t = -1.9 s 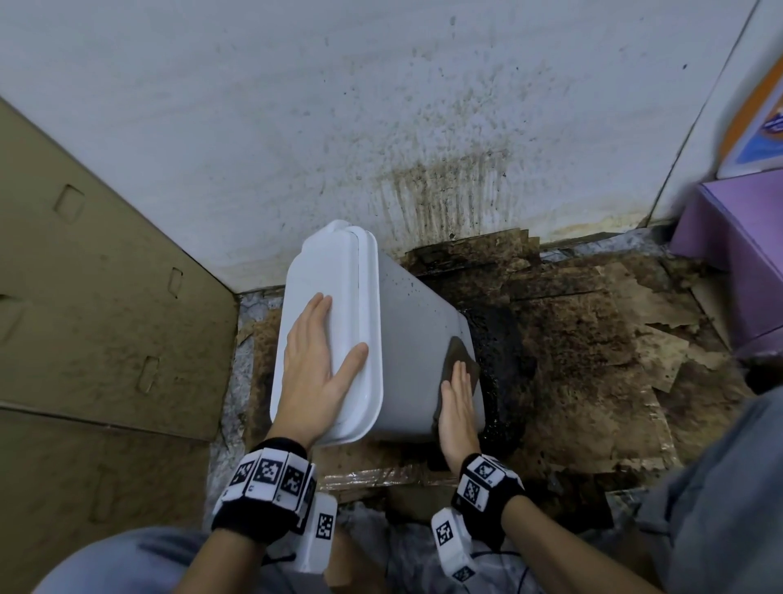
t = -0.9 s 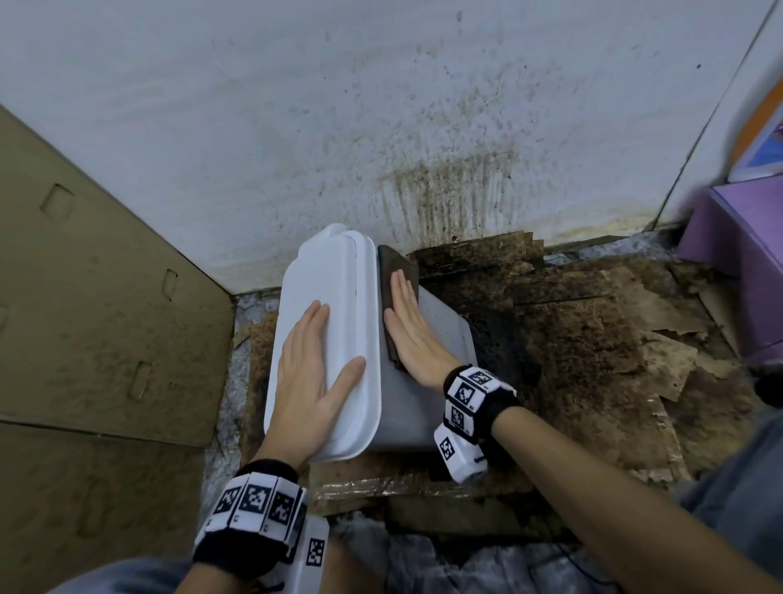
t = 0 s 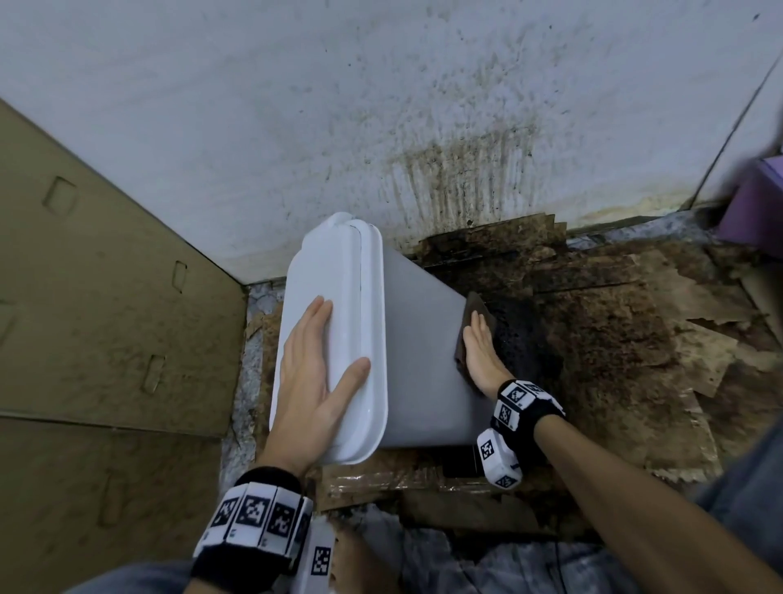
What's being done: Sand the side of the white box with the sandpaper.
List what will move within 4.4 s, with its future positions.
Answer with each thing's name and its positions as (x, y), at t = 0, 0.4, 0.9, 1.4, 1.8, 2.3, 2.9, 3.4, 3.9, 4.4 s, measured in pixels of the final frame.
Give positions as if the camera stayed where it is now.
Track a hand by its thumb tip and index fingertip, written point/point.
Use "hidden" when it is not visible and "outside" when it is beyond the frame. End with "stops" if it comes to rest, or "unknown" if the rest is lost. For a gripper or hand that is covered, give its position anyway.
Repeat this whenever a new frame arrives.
dark brown sandpaper: (473, 328) (442, 301) (443, 302) (477, 333) (422, 320) (452, 352) (437, 356) (470, 362) (466, 368) (415, 346)
right hand: (466, 326)/(474, 311) (433, 326)/(440, 294) (438, 329)/(443, 296) (469, 341)/(478, 321) (415, 349)/(420, 313) (451, 387)/(453, 350) (430, 389)/(435, 349) (463, 390)/(466, 358) (456, 382)/(466, 357) (416, 391)/(417, 346)

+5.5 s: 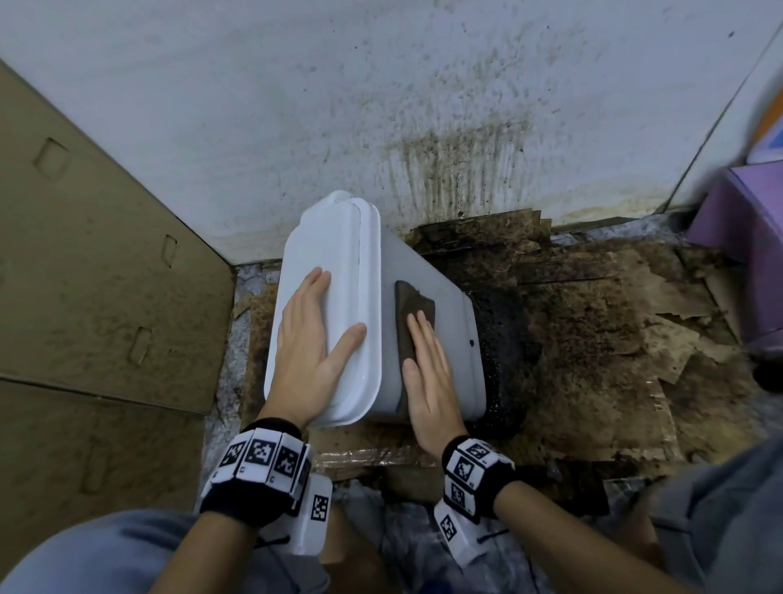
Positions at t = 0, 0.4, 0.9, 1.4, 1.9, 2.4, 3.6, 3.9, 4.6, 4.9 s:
white lidded plastic box: (372, 316) (373, 316) (367, 318) (371, 318) (380, 318) (429, 315) (448, 318) (440, 311) (437, 313) (435, 315)
dark brown sandpaper: (412, 317) (463, 349) (399, 310) (407, 305) (420, 280) (493, 273) (513, 322) (503, 308) (518, 226) (522, 226)
left hand: (357, 322)/(326, 273) (363, 322)/(329, 271) (357, 320)/(324, 272) (365, 321)/(332, 270) (376, 307)/(369, 263) (392, 290)/(372, 251) (430, 308)/(387, 274) (423, 302)/(380, 270) (395, 323)/(350, 340) (399, 338)/(335, 330)
right hand: (411, 357)/(414, 319) (453, 366)/(464, 341) (387, 352)/(392, 312) (417, 328)/(417, 295) (414, 302)/(416, 262) (483, 292)/(498, 250) (458, 332)/(542, 279) (466, 309)/(522, 264) (482, 227)/(519, 187) (480, 230)/(512, 188)

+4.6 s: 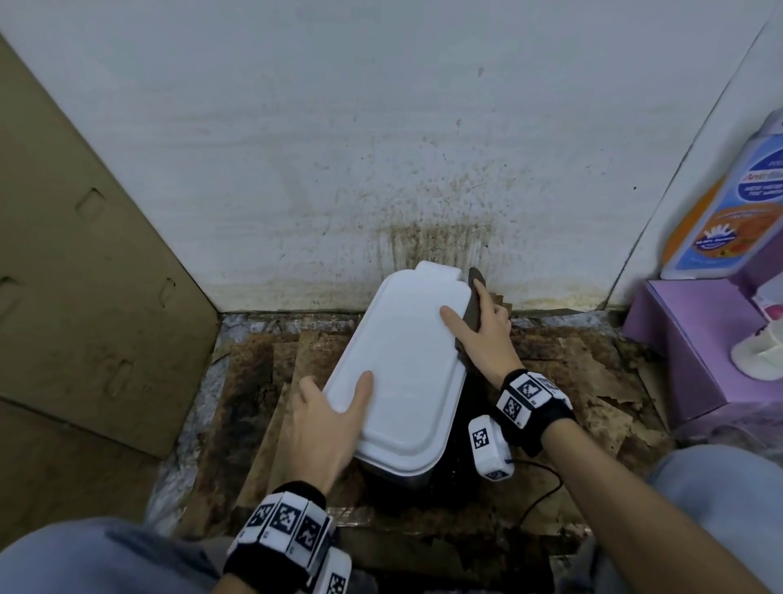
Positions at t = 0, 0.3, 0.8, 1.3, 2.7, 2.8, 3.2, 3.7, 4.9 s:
white lidded plastic box: (404, 370) (401, 371) (410, 368) (416, 376) (415, 372) (413, 372) (424, 369) (420, 374) (345, 365)
dark brown sandpaper: (473, 306) (475, 307) (499, 344) (518, 336) (526, 303) (479, 309) (394, 332) (476, 318) (429, 328)
left hand: (368, 374)/(326, 387) (370, 387)/(315, 377) (352, 351)/(300, 325) (352, 353)/(309, 341) (341, 335)/(313, 318) (341, 335)/(309, 321) (322, 341)/(311, 324) (322, 340)/(312, 323) (411, 306)/(416, 280)
right hand: (445, 304)/(476, 277) (442, 306)/(470, 277) (469, 331)/(523, 318) (493, 319)/(534, 310) (524, 322)/(544, 292) (473, 333)/(487, 299) (365, 356)/(385, 320) (460, 343)/(474, 309) (435, 315)/(419, 297)

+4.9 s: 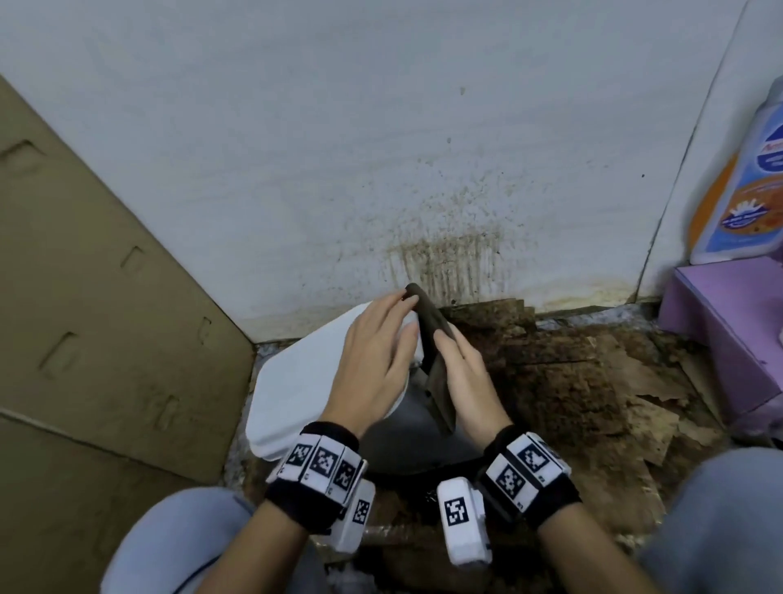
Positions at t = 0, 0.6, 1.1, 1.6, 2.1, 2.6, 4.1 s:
white lidded plastic box: (355, 386) (352, 388) (346, 389) (342, 387) stops
dark brown sandpaper: (432, 343) (369, 354) (373, 347) (430, 366) (369, 346) (440, 372) (444, 377)
left hand: (410, 324)/(415, 298) (359, 331)/(362, 302) (346, 330)/(349, 303) (340, 329)/(343, 302) (342, 330)/(346, 304) (337, 330)/(343, 305) (327, 334)/(336, 309)
right hand: (437, 329)/(420, 314) (374, 359)/(376, 327) (381, 372)/(381, 340) (430, 381)/(436, 359) (367, 366)/(374, 332) (439, 388)/(445, 365) (443, 391)/(449, 367)

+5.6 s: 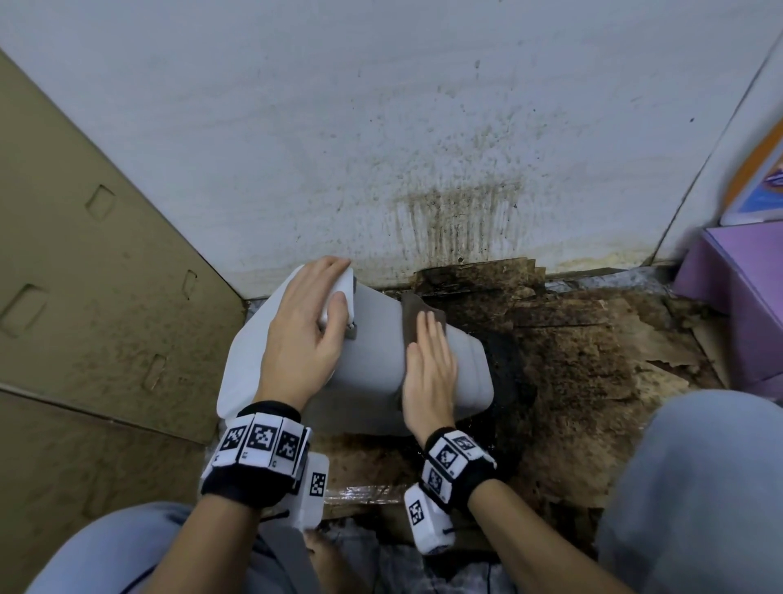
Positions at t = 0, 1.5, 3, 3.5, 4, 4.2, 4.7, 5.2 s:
dark brown sandpaper: (416, 322) (370, 320) (465, 341) (426, 323) (403, 327) (459, 347) (408, 323) (424, 328)
right hand: (418, 345)/(425, 312) (378, 342)/(375, 302) (462, 350)/(468, 329) (424, 338)/(433, 309) (410, 349)/(411, 314) (460, 364)/(464, 339) (408, 342)/(416, 309) (419, 346)/(430, 314)

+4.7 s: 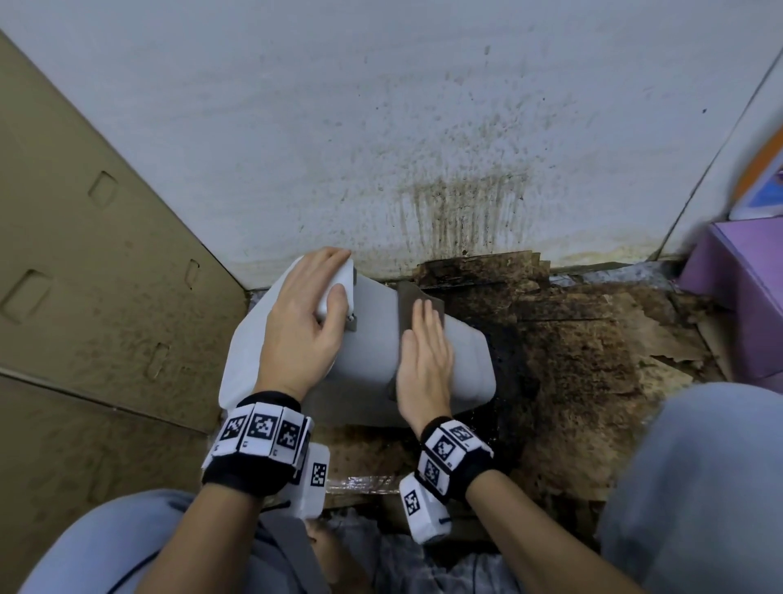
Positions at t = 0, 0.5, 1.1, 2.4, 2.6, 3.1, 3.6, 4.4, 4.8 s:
white lidded plastic box: (351, 348) (351, 349) (354, 347) (343, 358) (360, 351) (424, 349) (453, 348) (452, 360) (443, 361)
dark brown sandpaper: (414, 314) (429, 319) (464, 331) (403, 292) (428, 282) (537, 279) (580, 296) (601, 338) (542, 287)
left hand: (335, 284)/(344, 256) (332, 283)/(340, 255) (337, 283)/(344, 253) (360, 281)/(368, 238) (353, 275)/(364, 240) (335, 326)/(305, 316) (380, 328)/(338, 305) (362, 312)/(317, 315) (408, 350)/(328, 358)
right hand: (413, 332)/(421, 300) (424, 337)/(435, 305) (468, 346)/(472, 326) (414, 257)/(395, 239) (426, 271)/(434, 240) (517, 271)/(529, 248) (551, 294)/(572, 261) (604, 337)/(611, 315) (535, 287)/(537, 255)

